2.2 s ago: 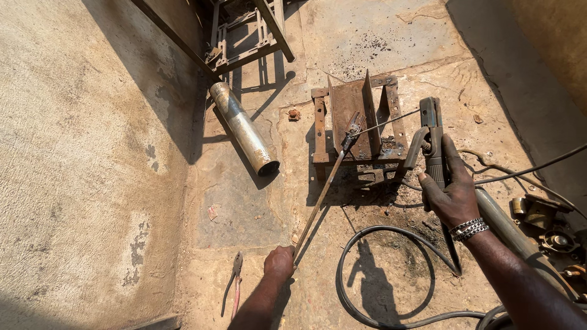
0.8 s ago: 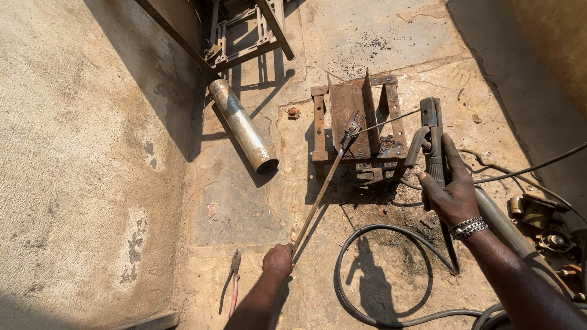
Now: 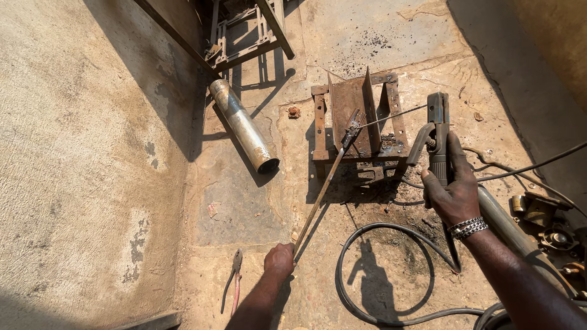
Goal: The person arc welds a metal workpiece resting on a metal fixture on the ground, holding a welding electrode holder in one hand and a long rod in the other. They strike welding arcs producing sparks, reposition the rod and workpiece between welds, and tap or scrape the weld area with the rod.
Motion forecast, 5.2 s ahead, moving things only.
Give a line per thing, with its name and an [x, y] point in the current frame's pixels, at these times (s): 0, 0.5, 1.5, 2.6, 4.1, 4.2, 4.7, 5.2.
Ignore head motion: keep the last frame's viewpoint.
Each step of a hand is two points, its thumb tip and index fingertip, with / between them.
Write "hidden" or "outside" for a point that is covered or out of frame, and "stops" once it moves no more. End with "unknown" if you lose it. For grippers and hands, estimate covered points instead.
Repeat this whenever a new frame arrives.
welding electrode holder with cable: [438, 149] [431, 157] [441, 170] [424, 161] [446, 159] [445, 160] [441, 159] [438, 160]
right hand: [424, 171]/[455, 127] [424, 181]/[443, 139] [431, 195]/[452, 152] [413, 187]/[439, 146] [431, 185]/[461, 143] [433, 185]/[460, 144] [430, 184]/[457, 144] [430, 187]/[455, 145]

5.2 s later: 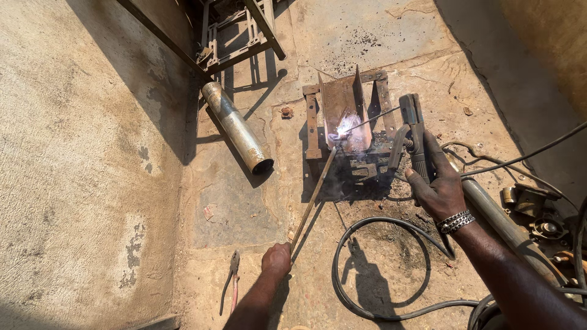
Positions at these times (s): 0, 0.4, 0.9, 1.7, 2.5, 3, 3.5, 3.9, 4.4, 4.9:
long metal rod with forked end: [317, 189] [318, 190] [318, 189] [317, 190] [318, 190] [317, 191] [315, 193] [331, 212] [331, 288] [295, 297]
welding electrode holder with cable: [415, 147] [414, 148] [415, 148] [414, 150] [414, 150] [412, 152] [436, 156] [497, 200] outside outside
left hand: [290, 264]/[286, 252] [291, 264]/[286, 251] [290, 264]/[286, 252] [290, 264]/[286, 252] [290, 264]/[286, 252] [290, 265]/[286, 253] [289, 269]/[284, 258] [301, 293]/[296, 280] outside outside
right hand: [408, 174]/[431, 131] [407, 174]/[429, 131] [406, 174]/[429, 130] [407, 176]/[429, 134] [405, 176]/[428, 136] [405, 179]/[427, 138] [420, 177]/[453, 138] [473, 221]/[522, 185] outside outside

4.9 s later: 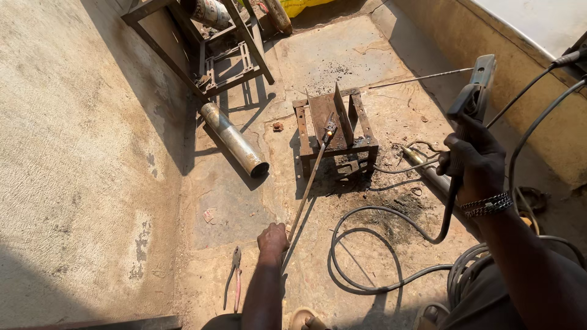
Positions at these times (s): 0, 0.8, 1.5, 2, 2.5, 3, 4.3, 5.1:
long metal rod with forked end: [308, 187] [331, 152] [332, 151] [329, 152] [329, 152] [329, 151] [329, 153] [334, 144]
welding electrode holder with cable: [468, 115] [448, 114] [443, 124] [434, 126] [431, 130] [427, 130] [421, 136] [421, 134]
left hand: [287, 239]/[283, 227] [316, 207]/[309, 201] [310, 213]/[309, 207] [306, 213]/[306, 208] [308, 216]/[306, 208] [307, 212]/[308, 207] [310, 212]/[308, 198] [313, 191]/[314, 197]
right hand: [453, 144]/[455, 119] [448, 117]/[443, 110] [443, 126]/[437, 120] [433, 129]/[427, 123] [430, 133]/[423, 127] [426, 133]/[419, 128] [420, 138]/[412, 135] [421, 136]/[413, 132]

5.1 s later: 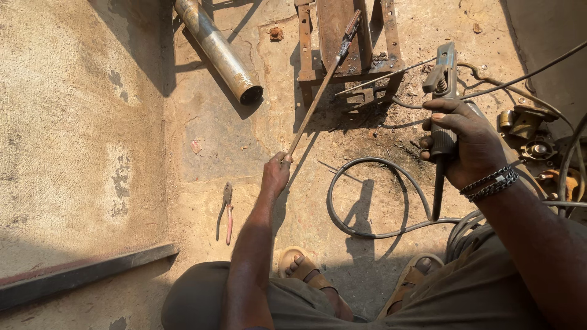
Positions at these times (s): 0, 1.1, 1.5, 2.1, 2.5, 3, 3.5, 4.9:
long metal rod with forked end: [321, 91] [284, 118] [268, 123] [260, 120] [252, 134] [256, 128] [251, 140] [291, 91]
welding electrode holder with cable: [444, 101] [371, 161] [357, 160] stops
left hand: [288, 157]/[290, 162] [262, 163]/[264, 168] [248, 170]/[248, 177] [240, 176]/[242, 184] [236, 185]/[238, 193] [240, 192]/[238, 197] [234, 201]/[233, 204] [256, 138]/[253, 147]
right hand: [440, 116]/[430, 105] [333, 177]/[356, 163] [354, 167]/[363, 138] outside outside outside outside [368, 23]/[375, 22]

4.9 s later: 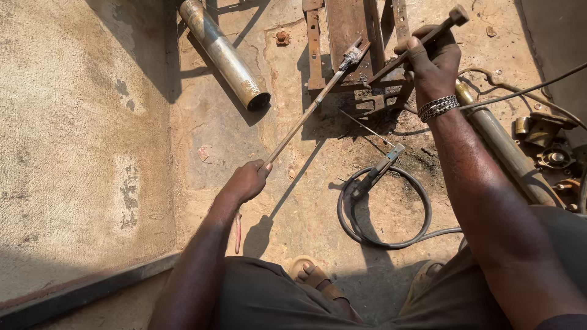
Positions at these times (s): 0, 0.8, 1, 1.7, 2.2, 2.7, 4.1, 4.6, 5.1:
long metal rod with forked end: [309, 111] [289, 116] stops
bolt-headed steel chisel: [415, 48] [341, 91] [346, 57] [341, 69] [339, 62] [342, 64] [339, 71] stops
left hand: [272, 163]/[267, 172] [256, 169]/[248, 183] [255, 165]/[246, 181] [255, 170]/[248, 184] [255, 170]/[249, 183] [256, 170]/[247, 185] [254, 171]/[249, 184] [253, 170]/[250, 179] [252, 169]/[251, 178]
right hand: [406, 40]/[413, 38] [351, 86]/[354, 83] [354, 81]/[357, 78] [345, 88]/[346, 69] [343, 86]/[343, 66] [345, 97]/[347, 78] [344, 90]/[342, 69] [339, 91]/[339, 72] [343, 93]/[342, 75]

